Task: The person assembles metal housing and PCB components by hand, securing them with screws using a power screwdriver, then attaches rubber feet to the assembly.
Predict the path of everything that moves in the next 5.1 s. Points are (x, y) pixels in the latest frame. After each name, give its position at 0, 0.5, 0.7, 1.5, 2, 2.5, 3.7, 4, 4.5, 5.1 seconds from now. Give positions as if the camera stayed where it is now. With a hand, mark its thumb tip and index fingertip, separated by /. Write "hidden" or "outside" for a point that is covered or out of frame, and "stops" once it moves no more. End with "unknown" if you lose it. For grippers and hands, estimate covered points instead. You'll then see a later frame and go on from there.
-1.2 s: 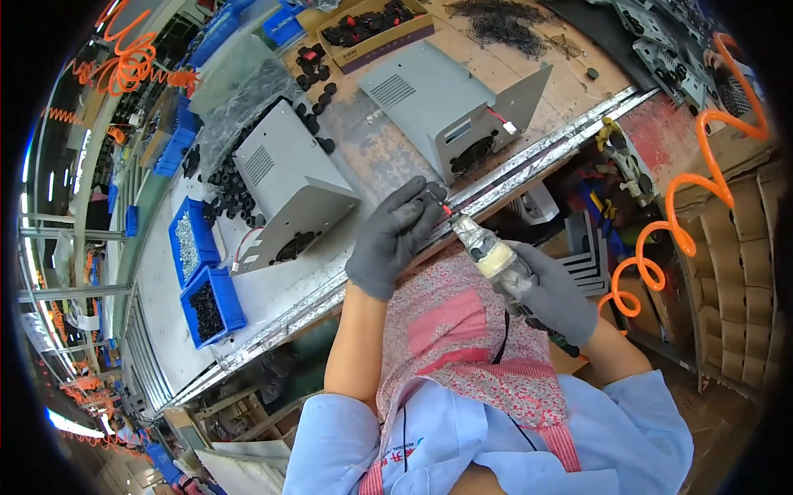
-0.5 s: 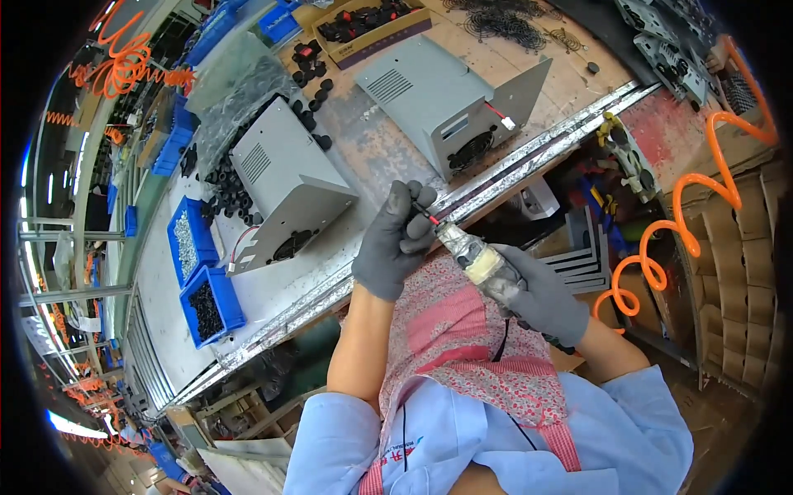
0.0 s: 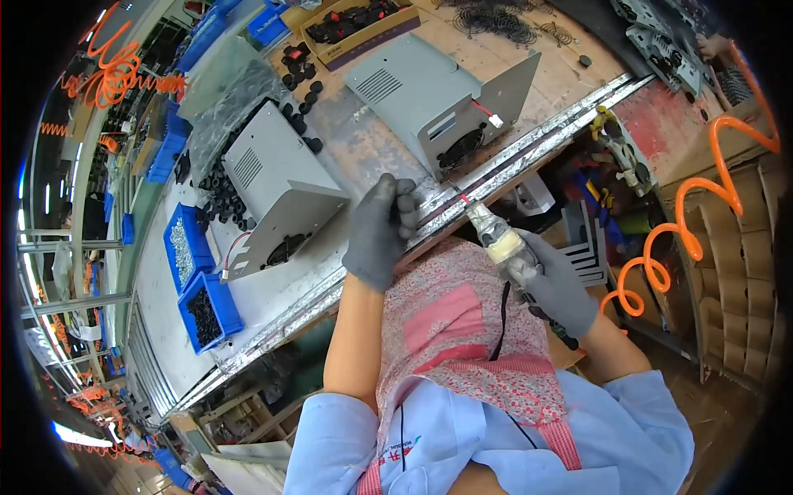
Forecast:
pneumatic screwdriver: (508, 251) (505, 243) (503, 242) (500, 267) (486, 265) (496, 262) (541, 217) (556, 220) (554, 212) (550, 215)
left hand: (392, 181)/(415, 179) (422, 162)/(437, 173) (421, 162)/(436, 174) (394, 186)/(407, 172) (404, 188)/(417, 176) (409, 186)/(423, 174) (468, 169)/(456, 149) (467, 169)/(455, 152) (470, 169)/(459, 151) (455, 177)/(443, 155)
right hand: (513, 264)/(505, 237) (512, 253)/(505, 233) (511, 248)/(502, 230) (508, 272)/(499, 251) (493, 277)/(484, 252) (507, 272)/(494, 247) (549, 217)/(538, 216) (562, 229)/(553, 210) (559, 223)/(551, 204) (573, 210)/(551, 217)

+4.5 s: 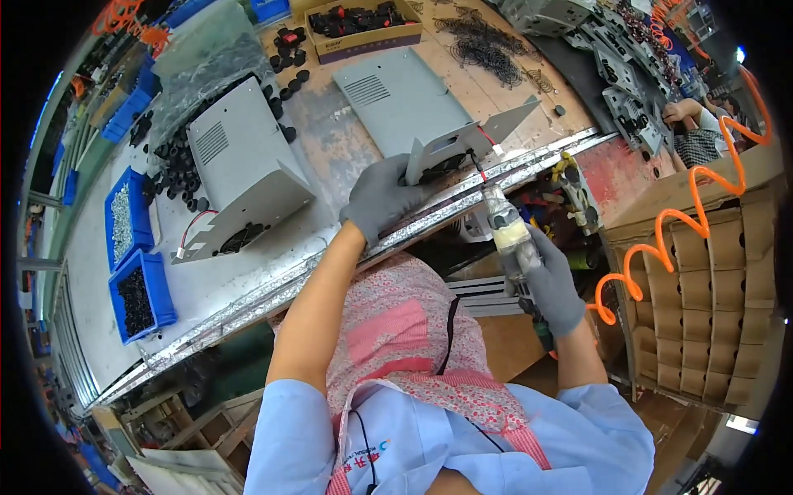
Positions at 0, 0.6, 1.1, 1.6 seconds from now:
pneumatic screwdriver: (513, 239) (513, 240) (576, 222) (593, 186)
left hand: (438, 188)/(427, 169) (423, 193)/(412, 170) (98, 317)/(88, 306) (166, 315)/(152, 303)
right hand: (518, 249)/(509, 231) (538, 237)/(509, 243) (575, 228)/(578, 216) (604, 201)/(608, 187)

